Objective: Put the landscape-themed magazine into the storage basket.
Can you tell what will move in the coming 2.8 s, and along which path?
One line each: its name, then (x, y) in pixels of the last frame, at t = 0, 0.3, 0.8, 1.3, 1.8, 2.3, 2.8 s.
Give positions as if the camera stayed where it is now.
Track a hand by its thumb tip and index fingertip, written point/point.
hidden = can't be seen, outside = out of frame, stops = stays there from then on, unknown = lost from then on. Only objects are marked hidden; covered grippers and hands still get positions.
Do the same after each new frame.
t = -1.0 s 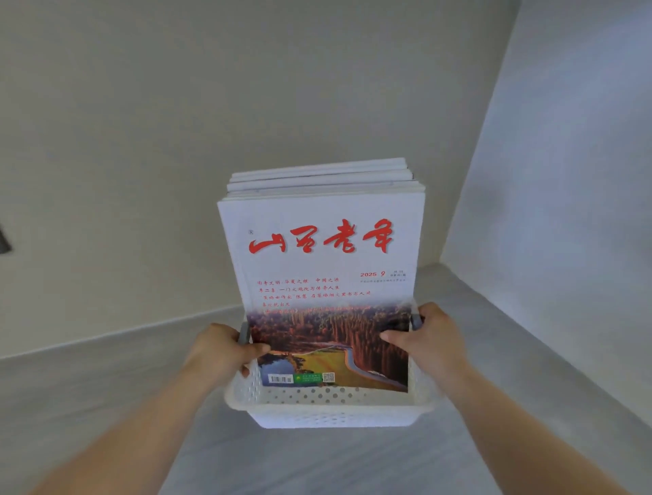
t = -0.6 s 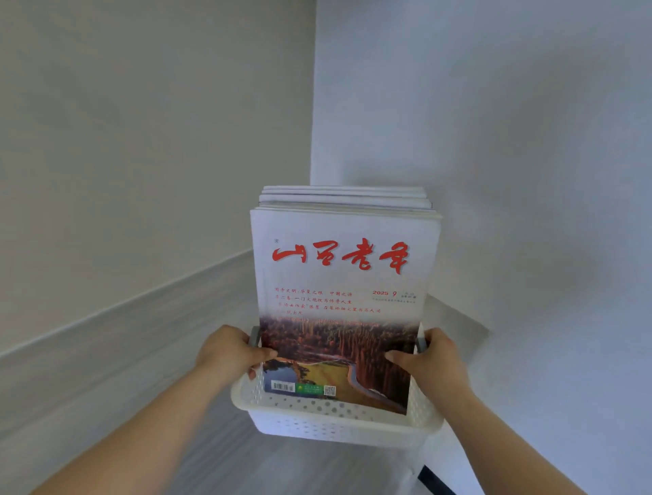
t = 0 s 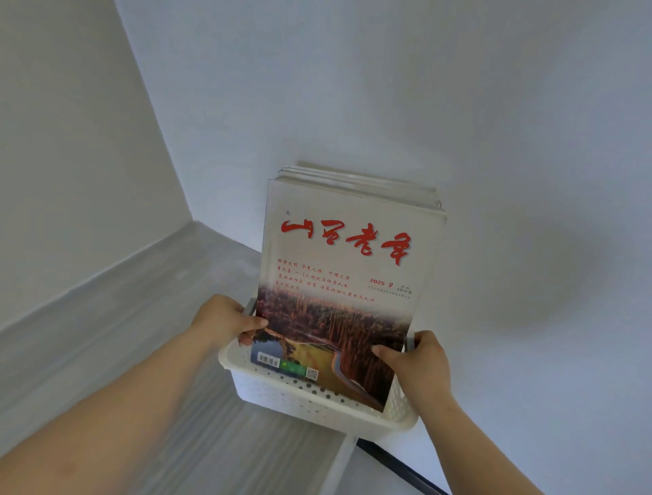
white plastic basket of magazines: (331, 329) (341, 299) (343, 292) (342, 288) stops
left hand: (266, 321)/(253, 334) (283, 295)/(271, 302) (288, 283)/(282, 288) (283, 263)/(287, 268) (284, 261)/(291, 255) (281, 260)/(284, 254) (261, 284)/(263, 282)
right hand: (374, 343)/(405, 339) (380, 320)/(409, 317) (390, 316)/(396, 317) (403, 318)/(392, 320) (403, 316)/(391, 318) (398, 315)/(388, 316) (419, 319)/(417, 315)

